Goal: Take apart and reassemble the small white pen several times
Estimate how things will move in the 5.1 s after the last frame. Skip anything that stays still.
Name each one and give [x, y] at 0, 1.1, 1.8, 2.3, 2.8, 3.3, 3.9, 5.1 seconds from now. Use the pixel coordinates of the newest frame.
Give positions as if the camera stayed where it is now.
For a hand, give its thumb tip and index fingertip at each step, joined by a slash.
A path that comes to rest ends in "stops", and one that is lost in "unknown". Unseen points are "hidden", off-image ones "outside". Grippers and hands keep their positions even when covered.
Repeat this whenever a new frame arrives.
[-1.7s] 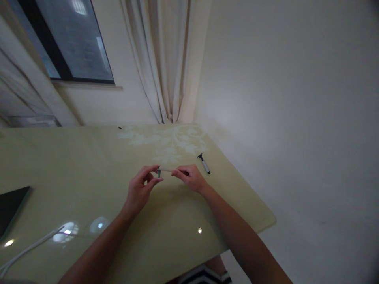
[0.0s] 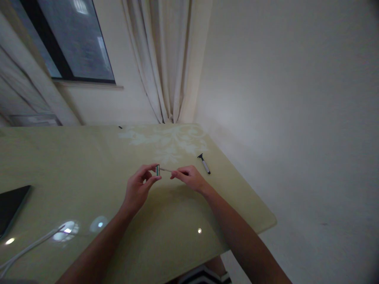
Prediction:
white toothbrush with dark bristles: [169, 171] [169, 169] [170, 171] [170, 173] [170, 174] [172, 170] [217, 151] [217, 159]
razor blade cartridge: [158, 170] [159, 170] [160, 172] [160, 172] [159, 171] [159, 171] [188, 171] [193, 165]
left hand: [160, 175]/[158, 166] [161, 175]/[159, 166] [161, 176]/[159, 167] [161, 176]/[160, 166] [161, 176]/[159, 167] [161, 175]/[159, 166] [188, 175]/[185, 167] [193, 167]/[191, 163]
right hand: [170, 173]/[170, 180] [171, 172]/[171, 178] [171, 171]/[172, 178] [171, 172]/[172, 179] [171, 173]/[173, 180] [171, 173]/[173, 180] [211, 153]/[208, 154] [214, 161]/[212, 161]

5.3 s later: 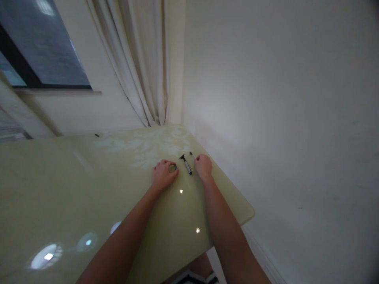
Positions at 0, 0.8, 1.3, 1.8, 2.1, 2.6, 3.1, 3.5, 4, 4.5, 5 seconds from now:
white toothbrush with dark bristles: [194, 158] [190, 163] [190, 163] [190, 163] [190, 163] [166, 167] [125, 174] [129, 176] stops
black and silver razor handle: [187, 166] [185, 159] [162, 166] [127, 175] [128, 177] [128, 177] [128, 177] [127, 177] [127, 174] [158, 178] [153, 186]
razor blade cartridge: [175, 166] [136, 175] [116, 179] [109, 181] [104, 182] stops
razor blade cartridge: [182, 156] [182, 156] [157, 162] [123, 167] [125, 167] [123, 167] [122, 166] [121, 168] [120, 160] [145, 166] [136, 183]
left hand: [177, 170]/[174, 165] [138, 177]/[138, 173] [121, 180]/[121, 176] unknown
right hand: [197, 160]/[196, 161] [186, 159]/[187, 160] [163, 169]/[162, 168] [125, 174]/[129, 172] [165, 159]/[166, 160] [178, 168]/[175, 165] [139, 177]/[140, 171] [156, 174]/[158, 177] [149, 173]/[147, 181] [150, 170]/[150, 178] [144, 181]/[149, 192]

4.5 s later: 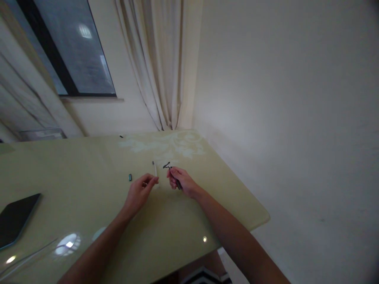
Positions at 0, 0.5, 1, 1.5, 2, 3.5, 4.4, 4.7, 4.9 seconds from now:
black and silver razor handle: [175, 177] [170, 184] [195, 162] [204, 160] [186, 169] [175, 182] [172, 179] stops
razor blade cartridge: [130, 177] [130, 177] [130, 177] [130, 177] [130, 177] [164, 182] [159, 178] stops
razor blade cartridge: [166, 165] [159, 179] [178, 171] [196, 164] [199, 167] stops
left hand: [157, 177]/[158, 183] [162, 182]/[164, 174] [179, 175]/[178, 167] [198, 169]/[196, 163] [139, 178]/[135, 171] [167, 183]/[169, 181] [162, 183]/[162, 171] stops
right hand: [170, 169]/[168, 177] [165, 178]/[168, 189] [196, 151]/[190, 160] [208, 149]/[202, 157] [184, 157]/[181, 168] [166, 184]/[164, 183] [168, 180]/[168, 179] stops

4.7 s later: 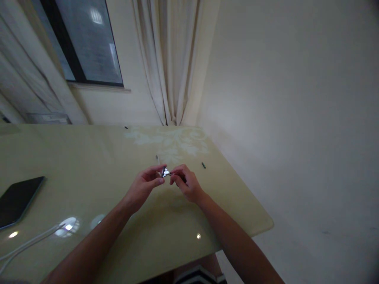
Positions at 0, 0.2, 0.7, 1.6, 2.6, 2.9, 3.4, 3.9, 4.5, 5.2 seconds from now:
white toothbrush with dark bristles: [159, 162] [159, 162] [159, 162] [159, 162] [159, 162] [159, 162] [159, 162] [160, 168] [217, 157] hidden
black and silver razor handle: [175, 175] [175, 175] [175, 177] [176, 175] [175, 175] [175, 176] [214, 157] [210, 162] [211, 164] [212, 167]
razor blade cartridge: [163, 173] [163, 173] [163, 176] [165, 174] [163, 173] [163, 173] [209, 150] [205, 157] stops
razor blade cartridge: [204, 166] [204, 166] [204, 166] [204, 166] [204, 166] [204, 166] [204, 166] [204, 166] [194, 169] [181, 173]
left hand: [165, 179]/[165, 166] [165, 180]/[165, 167] [167, 183]/[166, 169] [166, 178]/[167, 169] [167, 178]/[167, 168] [167, 178]/[167, 169] [164, 177]/[155, 182] [157, 178]/[152, 186] [198, 172]/[196, 176] [182, 177]/[178, 171]
right hand: [172, 177]/[172, 174] [172, 177]/[171, 176] [171, 178]/[172, 180] [169, 178]/[171, 179] [167, 177]/[168, 178] [167, 179]/[168, 178] [208, 154]/[206, 157] [206, 159]/[207, 163] [208, 149]/[206, 158] unknown

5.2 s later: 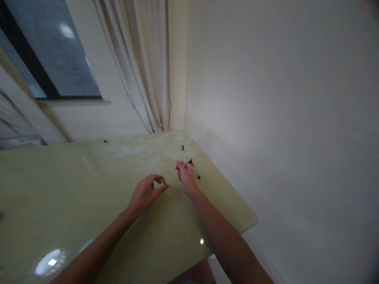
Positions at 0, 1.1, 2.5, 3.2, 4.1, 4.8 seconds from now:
white toothbrush with dark bristles: hidden [151, 178] [143, 182] [143, 184] [143, 183] [142, 187]
razor blade cartridge: [164, 181] [155, 190] [145, 182] [146, 182] [143, 181] [142, 181]
left hand: [167, 184]/[163, 179] [155, 192]/[154, 189] [148, 186]/[146, 177] [147, 186]/[148, 176] [145, 185]/[146, 175] [144, 184]/[145, 175]

